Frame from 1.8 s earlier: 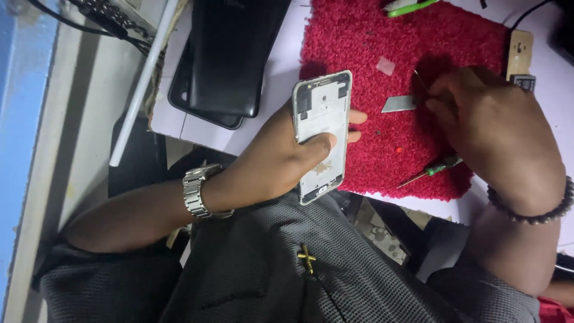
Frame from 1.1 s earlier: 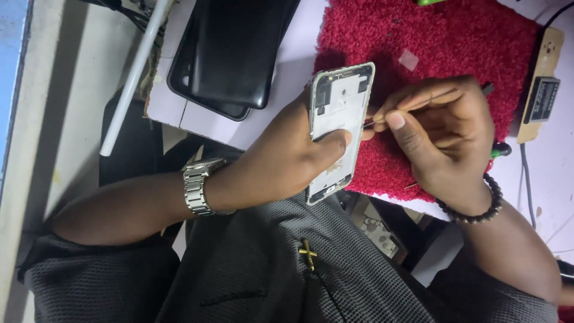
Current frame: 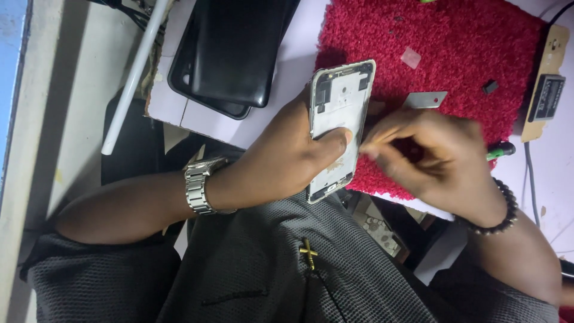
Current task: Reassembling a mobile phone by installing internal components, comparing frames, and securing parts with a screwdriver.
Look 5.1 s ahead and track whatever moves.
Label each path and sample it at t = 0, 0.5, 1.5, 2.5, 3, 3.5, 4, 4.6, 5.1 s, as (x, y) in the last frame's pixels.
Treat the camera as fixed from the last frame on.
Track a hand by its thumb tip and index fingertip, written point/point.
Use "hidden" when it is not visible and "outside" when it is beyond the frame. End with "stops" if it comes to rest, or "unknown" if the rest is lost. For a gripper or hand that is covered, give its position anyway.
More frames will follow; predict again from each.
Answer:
white Samsung phone body: (341, 131) (341, 130) (343, 147) (348, 151) (348, 150) (344, 139) (340, 133) (375, 141) (349, 107)
thin metal needle: hidden hidden (423, 70) hidden hidden (407, 103) (416, 73) (421, 83) (421, 83)
left hand: (346, 132)/(358, 113) (348, 130)/(378, 101) (355, 152)/(389, 123) (354, 158)/(373, 100) (355, 157)/(373, 99) (345, 123)/(344, 108) (336, 118)/(347, 86) (358, 214)/(378, 97) (351, 130)/(353, 90)
right hand: (370, 153)/(371, 148) (451, 101)/(484, 99) (435, 90)/(441, 82) (427, 124)/(429, 127) (415, 131)/(424, 141) (435, 139)/(426, 129) (470, 97)/(441, 57) (333, 220)/(358, 126) (416, 132)/(402, 85)

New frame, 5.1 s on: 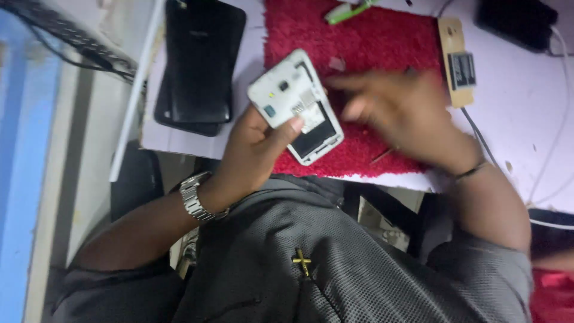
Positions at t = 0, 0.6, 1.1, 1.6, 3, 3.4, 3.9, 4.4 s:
white Samsung phone body: (296, 107) (297, 105) (300, 109) (299, 110) (296, 109) (310, 118) (307, 118) (309, 124)
black and silver Samsung battery: (462, 70) (481, 74) (411, 85) (393, 56) (462, 321) (347, 161) (327, 168) (308, 165)
left hand: (301, 122)/(298, 95) (292, 120)/(286, 95) (292, 121)/(285, 110) (292, 122)/(286, 97) (279, 104)/(278, 112) (291, 104)/(279, 58) (290, 113)/(274, 61) (288, 113)/(285, 62)
right hand: (351, 114)/(335, 85) (465, 84)/(478, 72) (418, 83)/(432, 65) (396, 58)/(396, 54) (460, 298)/(423, 308) (371, 158)/(377, 159) (331, 165)/(339, 139) (289, 178)/(297, 159)

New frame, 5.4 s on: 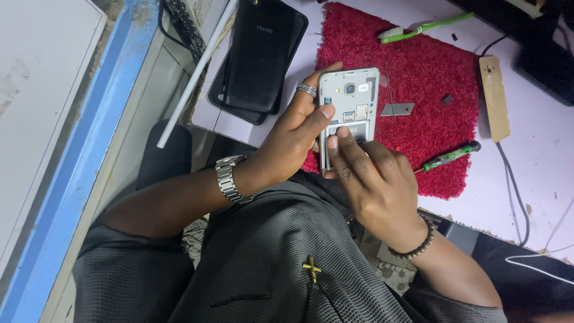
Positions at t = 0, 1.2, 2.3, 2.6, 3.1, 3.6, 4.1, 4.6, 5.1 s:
white Samsung phone body: (348, 121) (348, 113) (346, 116) (346, 116) (340, 200) (372, 170) (371, 171) (380, 167) (363, 160)
black and silver Samsung battery: (346, 146) (352, 136) hidden hidden hidden hidden hidden hidden hidden
gold phone back cover: (494, 98) (512, 79) (347, 115) (347, 116) (340, 203) (374, 170) (376, 166) (385, 162) (365, 154)
left hand: (333, 107)/(341, 65) (340, 126)/(331, 68) (335, 114)/(331, 85) (335, 118)/(327, 92) (365, 183)/(334, 170) (362, 237)/(397, 154) (359, 153)/(368, 147) (361, 156)/(368, 134) (337, 144)/(361, 117)
right hand: (328, 168)/(331, 140) (534, 117)/(521, 108) (346, 156)/(385, 110) (363, 148)/(355, 149) (355, 220)/(363, 221) (401, 166)/(380, 172) (409, 171)/(420, 152) (415, 207)/(416, 177) (397, 163)/(384, 152)

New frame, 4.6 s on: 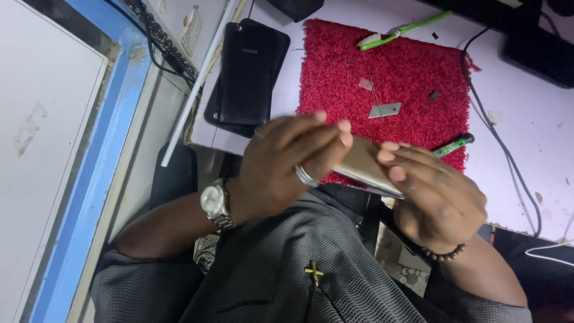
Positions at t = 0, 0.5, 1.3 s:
white Samsung phone body: (361, 169) (346, 163) (329, 134)
gold phone back cover: (361, 163) (345, 158) hidden
left hand: (344, 159)/(343, 138) (323, 150)/(335, 123) (349, 191)/(365, 177)
right hand: (396, 204)/(394, 175) (382, 164)/(366, 154) (413, 308)/(406, 271)

